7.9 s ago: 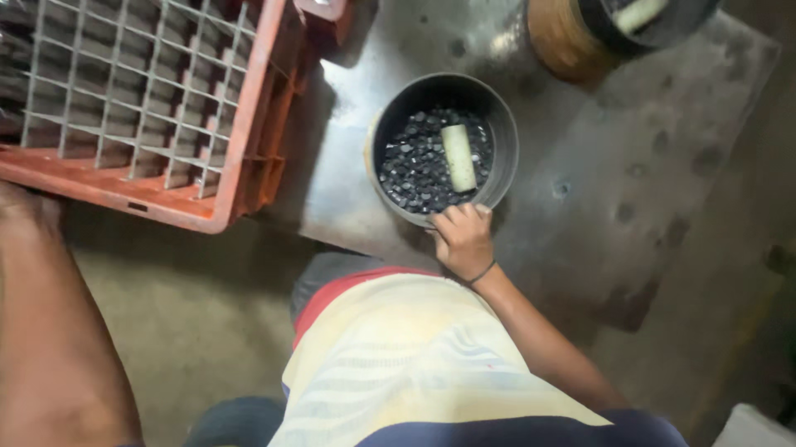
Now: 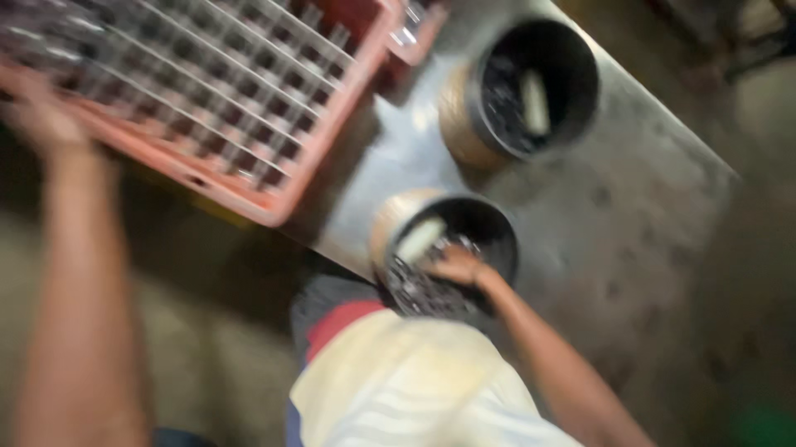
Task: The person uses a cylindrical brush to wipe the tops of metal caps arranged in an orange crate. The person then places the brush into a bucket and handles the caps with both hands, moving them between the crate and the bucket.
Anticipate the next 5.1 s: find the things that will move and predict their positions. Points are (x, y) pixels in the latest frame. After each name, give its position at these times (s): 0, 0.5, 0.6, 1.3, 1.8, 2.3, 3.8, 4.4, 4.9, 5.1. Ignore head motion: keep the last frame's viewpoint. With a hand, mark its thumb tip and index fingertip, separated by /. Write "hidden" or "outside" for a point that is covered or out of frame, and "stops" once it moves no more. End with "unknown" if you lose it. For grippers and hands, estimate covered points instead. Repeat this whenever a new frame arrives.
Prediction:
tape-wrapped bucket of gray-brown caps: (445, 258) (416, 218) stops
bunch of small gray-brown metal caps: (429, 286) (429, 286) (429, 255) (402, 259) (402, 259) (402, 259) (403, 253) (438, 227) (370, 232) (370, 232)
right hand: (408, 267)/(414, 240) (402, 249)/(411, 228) (400, 245)/(417, 220) (408, 255)/(420, 216) (403, 256)/(414, 223) (399, 273)/(407, 235) (407, 260)/(394, 247) (489, 193)/(420, 216) (461, 216)/(425, 226) (430, 235)/(419, 215)

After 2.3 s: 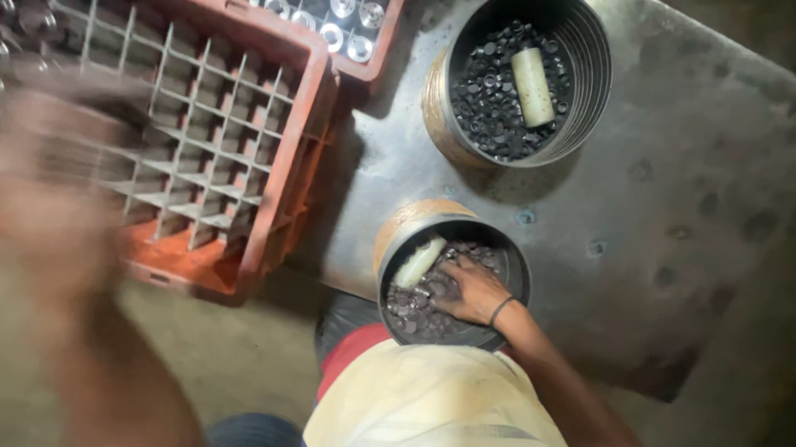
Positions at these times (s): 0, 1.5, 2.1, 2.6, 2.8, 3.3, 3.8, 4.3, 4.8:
cream cylindrical brush: (419, 263) (419, 263) (419, 263) (419, 263) (419, 263) (426, 272) (420, 271) (425, 270) (386, 300)
bunch of small gray-brown metal caps: (429, 300) (436, 297) (460, 296) (396, 306) stops
left hand: (159, 125)/(161, 101) (202, 227)/(192, 214) (223, 260)/(218, 252) (223, 255)/(214, 246) (223, 255)/(217, 247) (223, 243)/(211, 251) (224, 232)/(214, 232) (203, 222)/(196, 220) (196, 215)/(188, 213)
right hand: (437, 305)/(442, 263) (441, 305)/(428, 288) (509, 257)/(445, 274) (482, 286)/(451, 281) (458, 287)/(446, 264) (451, 285)/(447, 256) (437, 269)/(438, 234) (443, 254)/(458, 221) (385, 262)/(398, 213)

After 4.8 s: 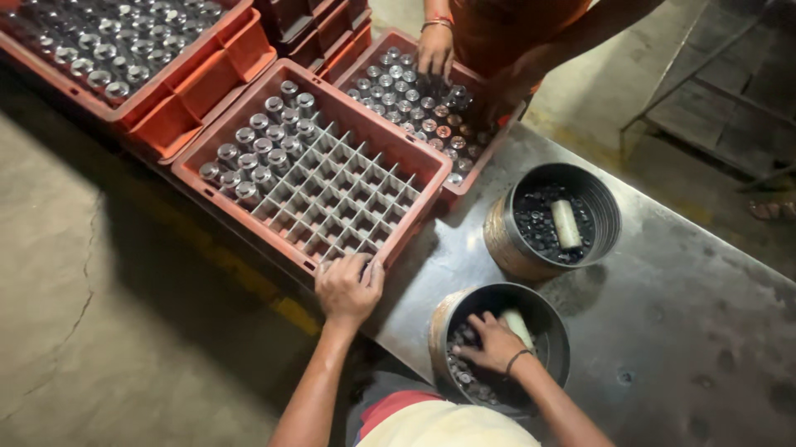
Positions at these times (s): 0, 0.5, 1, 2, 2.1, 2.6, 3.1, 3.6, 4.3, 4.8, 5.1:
bunch of small gray-brown metal caps: (473, 360) (473, 360) (473, 360) (478, 377) (481, 378) (482, 362) (505, 357) (454, 371) (482, 359) (476, 361) (499, 360)
left hand: (378, 260)/(370, 259) (374, 257)/(366, 257) (372, 257)/(365, 256) (362, 259)/(348, 251) (355, 258)/(344, 251) (345, 256)/(340, 256) (340, 258)/(338, 257) (339, 262)/(338, 259) stops
right hand: (456, 352)/(471, 317) (453, 356)/(465, 318) (444, 350)/(468, 311) (461, 383)/(469, 372) (459, 370)/(458, 369) (507, 315)/(463, 346) (541, 318)/(491, 334) (457, 371)/(451, 342) (446, 395)/(438, 362) (498, 362)/(487, 334) (445, 395)/(435, 368)

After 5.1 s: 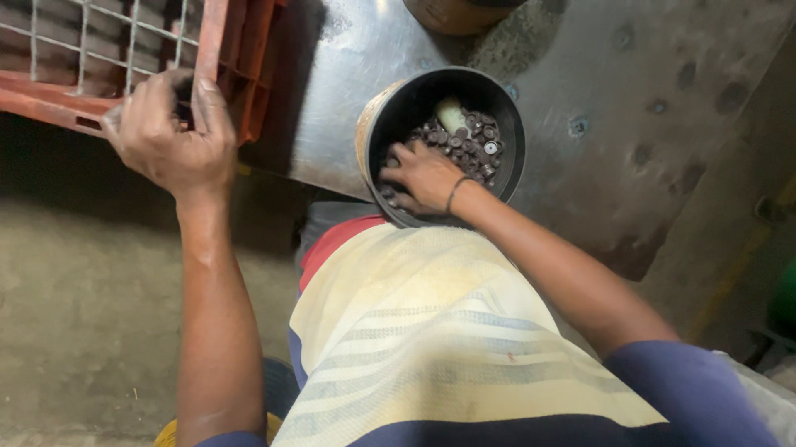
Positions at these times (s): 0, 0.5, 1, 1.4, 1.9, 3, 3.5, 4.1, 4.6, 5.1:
bunch of small gray-brown metal caps: (458, 149) (458, 149) (443, 170) (464, 169) (467, 167) (472, 163) (428, 165) stops
left hand: (196, 86)/(190, 77) (409, 190)/(424, 154) (426, 194)/(425, 130) (424, 189)/(442, 145) (414, 178)/(433, 136) (406, 144)/(428, 136) (419, 184)/(424, 151) (378, 136)/(386, 127) stops
right hand: (404, 198)/(387, 174) (479, 179)/(470, 146) (428, 203)/(431, 148) (473, 199)/(459, 145) (513, 179)/(469, 136) (515, 139)/(467, 137) (449, 180)/(442, 143) (458, 190)/(449, 172) (467, 160)/(459, 142) (417, 183)/(428, 136)

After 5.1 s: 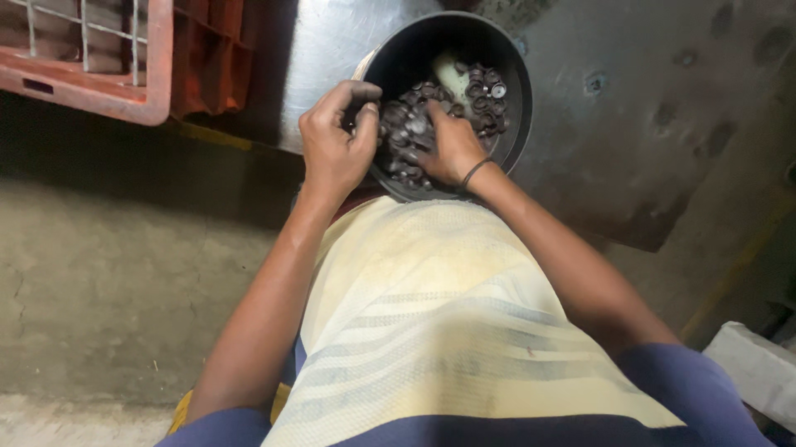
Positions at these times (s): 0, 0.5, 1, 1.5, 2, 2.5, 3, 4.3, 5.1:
cream cylindrical brush: (451, 77) (451, 77) (451, 77) (451, 77) (451, 77) (451, 77) (442, 93) (573, 133) (570, 130)
right hand: (416, 154)/(427, 102) (471, 151)/(474, 124) (434, 157)/(437, 121) (405, 119)/(409, 98) (481, 48)/(498, 24) (431, 154)/(453, 106) (428, 126)/(467, 69) (576, 131)/(596, 116) (446, 108)/(443, 65)

